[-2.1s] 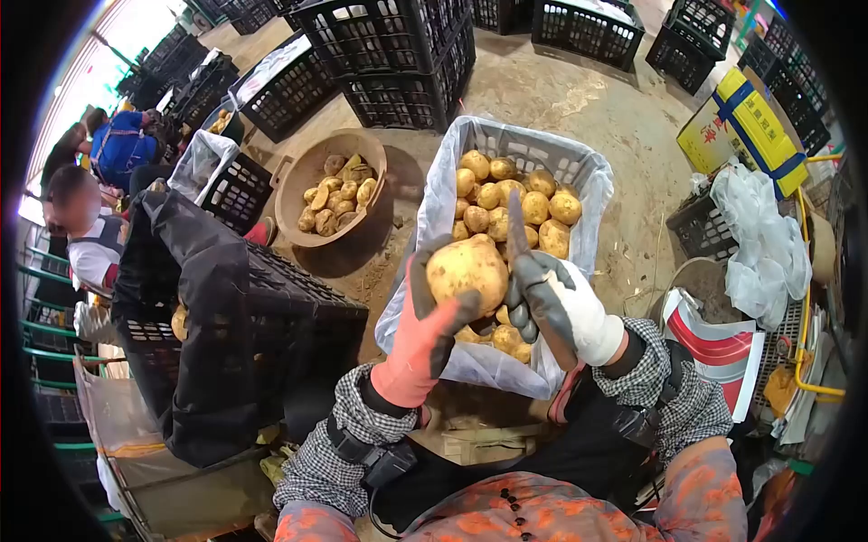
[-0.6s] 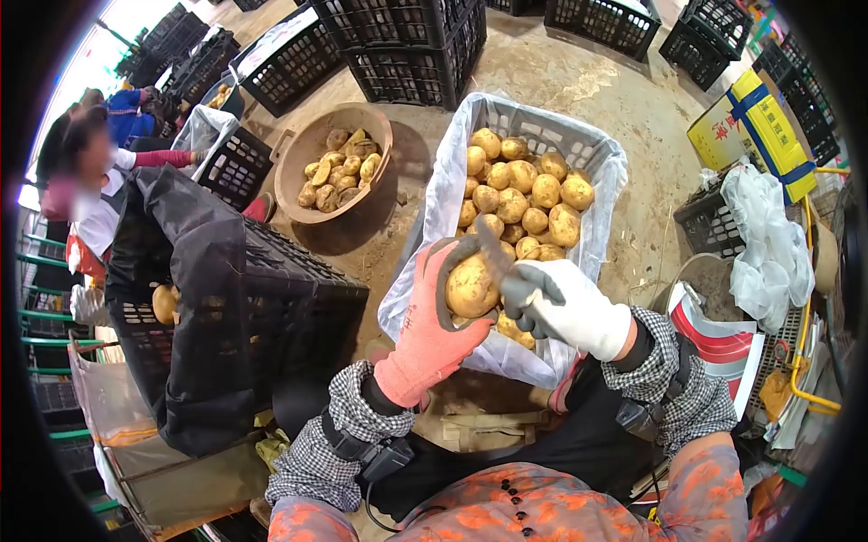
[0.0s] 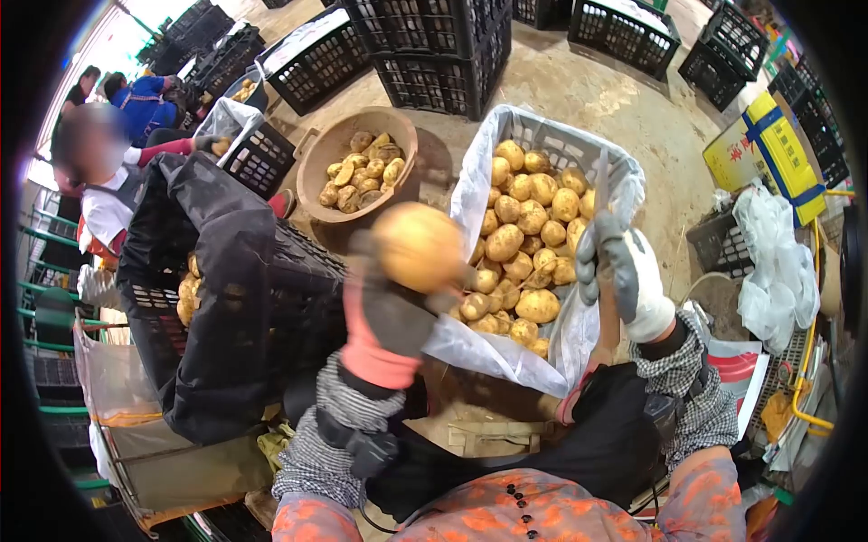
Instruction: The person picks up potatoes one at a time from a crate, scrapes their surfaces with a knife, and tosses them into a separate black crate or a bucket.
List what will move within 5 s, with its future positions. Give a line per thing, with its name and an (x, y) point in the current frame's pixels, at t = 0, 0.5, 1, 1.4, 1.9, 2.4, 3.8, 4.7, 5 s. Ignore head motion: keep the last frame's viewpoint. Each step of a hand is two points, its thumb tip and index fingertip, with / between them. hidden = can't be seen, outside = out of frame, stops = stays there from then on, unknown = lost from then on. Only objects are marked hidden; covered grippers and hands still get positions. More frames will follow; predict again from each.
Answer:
wooden-handled knife: (605, 251) (654, 238) (687, 224) (633, 248) (563, 266) (637, 244) (550, 279) (553, 283) (573, 273)
smooth oval yellow potato: (538, 306) (538, 306) (538, 304) (539, 282) (507, 279) (197, 211) hidden hidden hidden
mud-caked potato: hidden hidden hidden hidden hidden hidden (511, 273) (518, 279) (535, 262)
left hand: (400, 260)/(404, 217) (537, 312)/(542, 281) (544, 334)/(551, 314) (553, 310)/(544, 243) (495, 255)/(513, 243) (192, 231)/(221, 179) (528, 306)/(511, 240) (529, 298)/(520, 239) (529, 250)/(537, 234)
right hand: (604, 211)/(588, 254) (660, 204)/(629, 232) (698, 200)/(668, 217) (631, 219)/(607, 245) (553, 246)/(543, 278) (654, 196)/(619, 223) (541, 282)/(536, 305) (541, 282)/(542, 291) (562, 253)/(551, 280)

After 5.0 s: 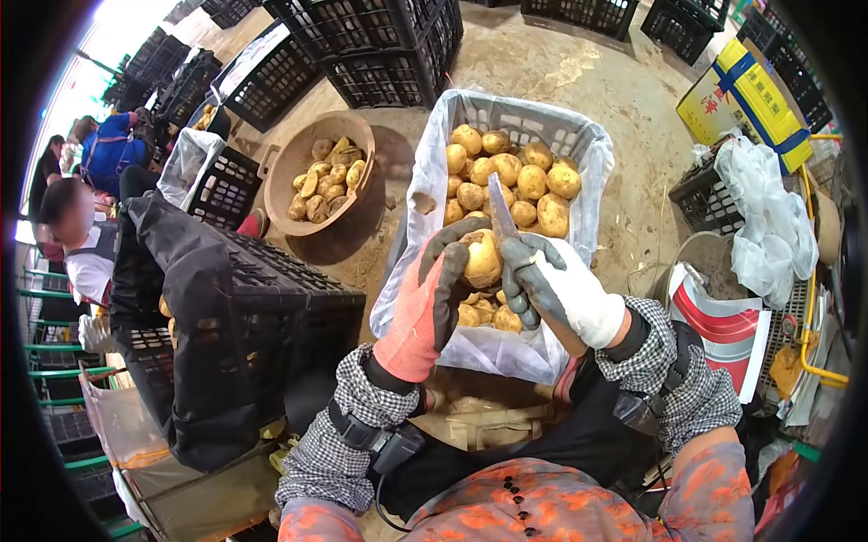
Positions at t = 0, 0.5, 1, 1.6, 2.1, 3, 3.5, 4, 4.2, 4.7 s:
wooden-handled knife: (523, 264) (520, 270) (498, 292) (506, 277) (505, 276) (497, 298) (493, 282) (504, 288) (493, 292) (490, 302)
mud-caked potato: (479, 259) (478, 262) (464, 270) (464, 274) (468, 281) (456, 291) (454, 277) (456, 271) (458, 283) (455, 291)
left hand: (466, 248)/(480, 227) (489, 300)/(472, 230) (462, 295)/(460, 229) (478, 301)/(462, 230) (491, 313)/(472, 240) (481, 324)/(472, 256) (475, 313)/(449, 238) (478, 313)/(456, 235) (472, 312)/(445, 237) (476, 317)/(455, 252)
right hand: (506, 245)/(501, 274) (509, 257)/(502, 281) (491, 295)/(499, 297) (492, 283)/(503, 300) (498, 283)/(495, 292) (482, 291)/(492, 312) (484, 287)/(494, 307) (490, 268)/(490, 302) (481, 290)/(492, 308) (477, 311)/(495, 313)

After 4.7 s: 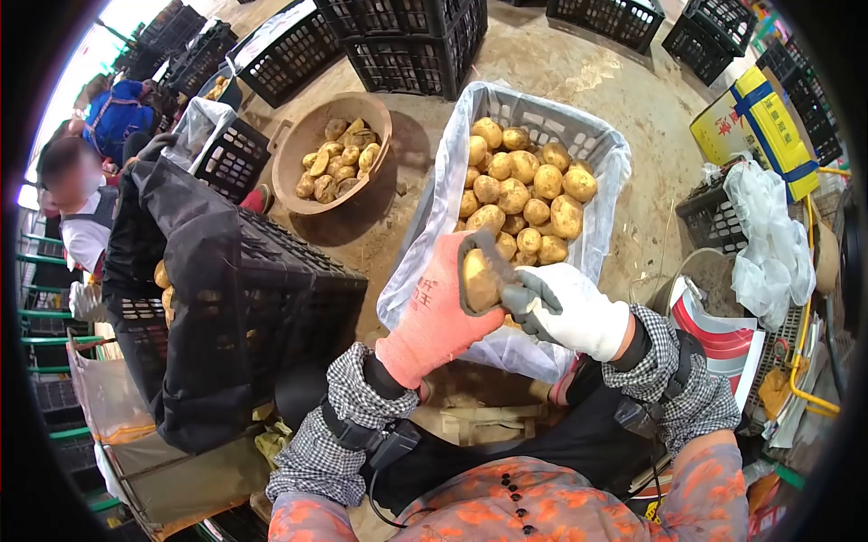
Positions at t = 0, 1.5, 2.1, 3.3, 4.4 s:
wooden-handled knife: (515, 293) (603, 270) (600, 260) (532, 283) (525, 281)
mud-caked potato: (480, 279) (330, 388) hidden hidden hidden
left hand: (499, 308)/(484, 240) (296, 395)/(314, 346) (129, 426)/(118, 387) (503, 309)/(484, 234) (497, 305)/(490, 242)
right hand: (505, 300)/(517, 305) (609, 225)/(593, 243) (596, 220)/(581, 219) (536, 303)/(520, 291) (515, 281)/(516, 306)

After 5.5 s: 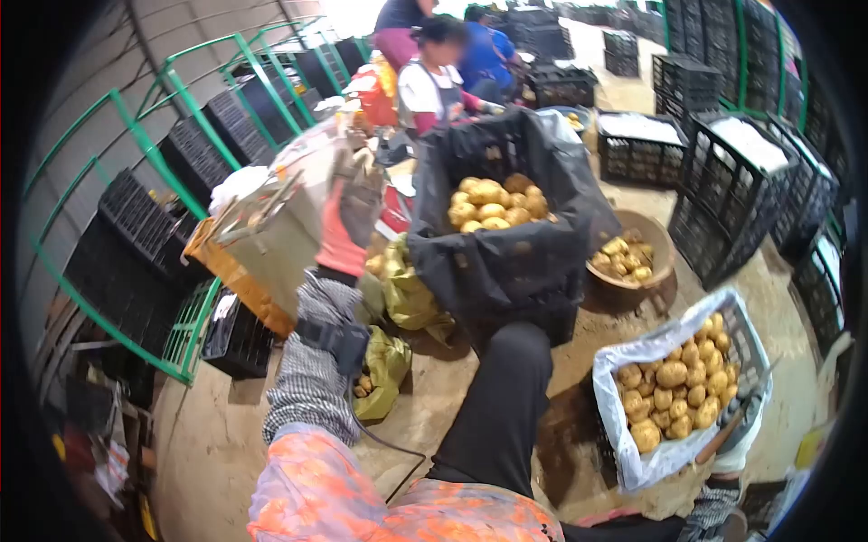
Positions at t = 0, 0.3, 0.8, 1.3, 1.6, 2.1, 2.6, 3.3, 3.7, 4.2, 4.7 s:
wooden-handled knife: (738, 417) (763, 401) (781, 401) (739, 392) (712, 386) (724, 385) (707, 385) (741, 392) (772, 404) (776, 408) (775, 391)
speckled yellow potato: hidden hidden hidden (710, 366) (702, 367) (696, 369) (693, 371) hidden hidden hidden hidden
thin dry straw: hidden hidden (656, 409) (681, 344) (664, 355) (667, 362) (655, 359) (645, 419) (645, 419) (604, 490) hidden
left hand: (342, 180)/(350, 158) (654, 359)/(666, 342) (635, 414)/(648, 404) (705, 381)/(716, 351) (697, 387)/(708, 350) (701, 363)/(703, 359) (698, 345)/(702, 363) (620, 234)/(627, 220) (589, 432)/(607, 422) (570, 486)/(578, 497) (610, 427)/(625, 420)
right hand: (757, 393)/(752, 384) (783, 384)/(764, 387) (796, 387)/(779, 390) (743, 382)/(727, 394) (714, 381)/(697, 396) (731, 371)/(710, 389) (710, 381)/(694, 400) (754, 372)/(732, 390) (784, 388)/(764, 399) (779, 403)/(773, 394) (778, 387)/(767, 385)

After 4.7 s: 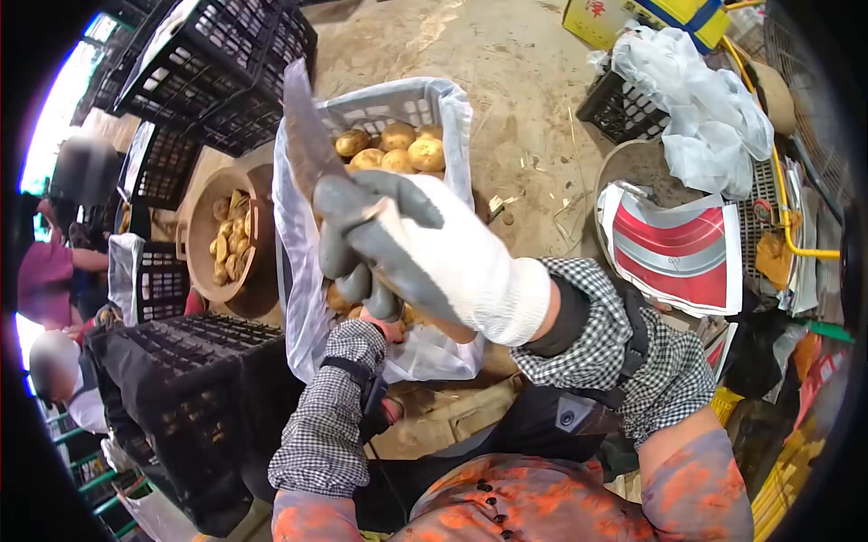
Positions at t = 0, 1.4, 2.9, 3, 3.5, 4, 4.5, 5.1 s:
wooden-handled knife: (359, 217) (315, 330) (336, 251) (337, 225) (357, 253) (319, 333) (313, 322) (335, 329)
round dirt-streaked potato: hidden hidden hidden hidden (310, 302) (285, 334) (285, 339) (300, 342)
left hand: (402, 334)/(402, 304) (246, 344)/(304, 318) (373, 339)/(372, 311) (378, 339)/(374, 312) (288, 317)/(295, 263) (307, 367)/(273, 298) (319, 360)/(256, 311) (330, 368)/(271, 307)
right hand: (342, 219)/(332, 243) (295, 320)/(322, 344) (327, 235)/(324, 229) (315, 218)/(314, 238) (327, 226)/(326, 250) (304, 342)/(336, 339) (301, 347)/(334, 344) (330, 346)/(348, 338)

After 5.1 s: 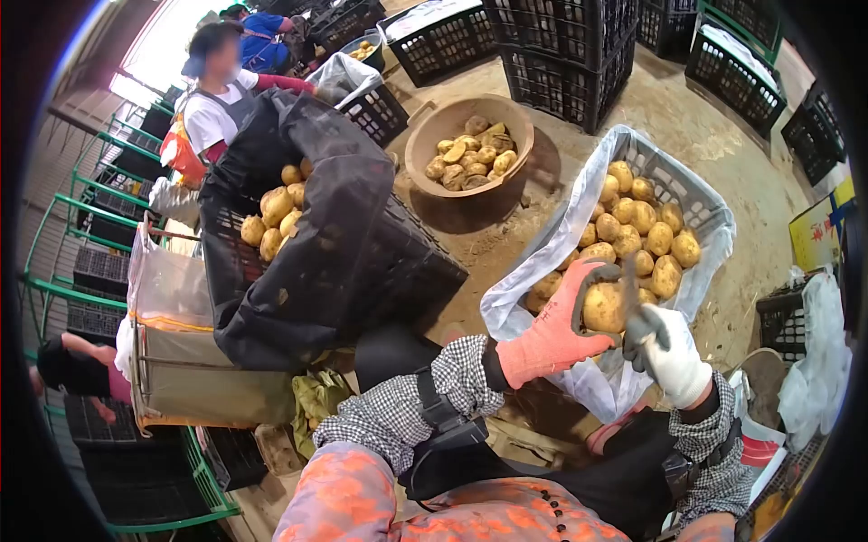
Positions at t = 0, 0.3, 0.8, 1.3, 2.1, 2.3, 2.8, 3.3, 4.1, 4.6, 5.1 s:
wooden-handled knife: (635, 320) (651, 313) (642, 309) (646, 322) (731, 291) (744, 288) (709, 295) (643, 293) (668, 297) (677, 298) (627, 318)
large yellow potato: (597, 256) (597, 256) (597, 256) (597, 256) (597, 256) (603, 258) (627, 273) (604, 275) (616, 273) (609, 293) (588, 271)
left hand: (607, 342)/(607, 263) (603, 334)/(596, 253) (606, 345)/(603, 261) (606, 357)/(610, 263) (599, 289)/(601, 253) (605, 278)/(602, 243) (620, 259)/(631, 249) (593, 270)/(606, 258) (604, 274)/(607, 243) (596, 265)/(617, 265) (550, 242)/(591, 246)
right hand: (628, 328)/(627, 332) (654, 292)/(636, 324) (644, 305)/(630, 335) (649, 296)/(625, 321) (747, 261)/(719, 288) (754, 265)/(728, 285) (715, 276)/(693, 303) (639, 307)/(630, 320) (667, 286)/(645, 310) (677, 279)/(655, 309) (630, 329)/(630, 322)

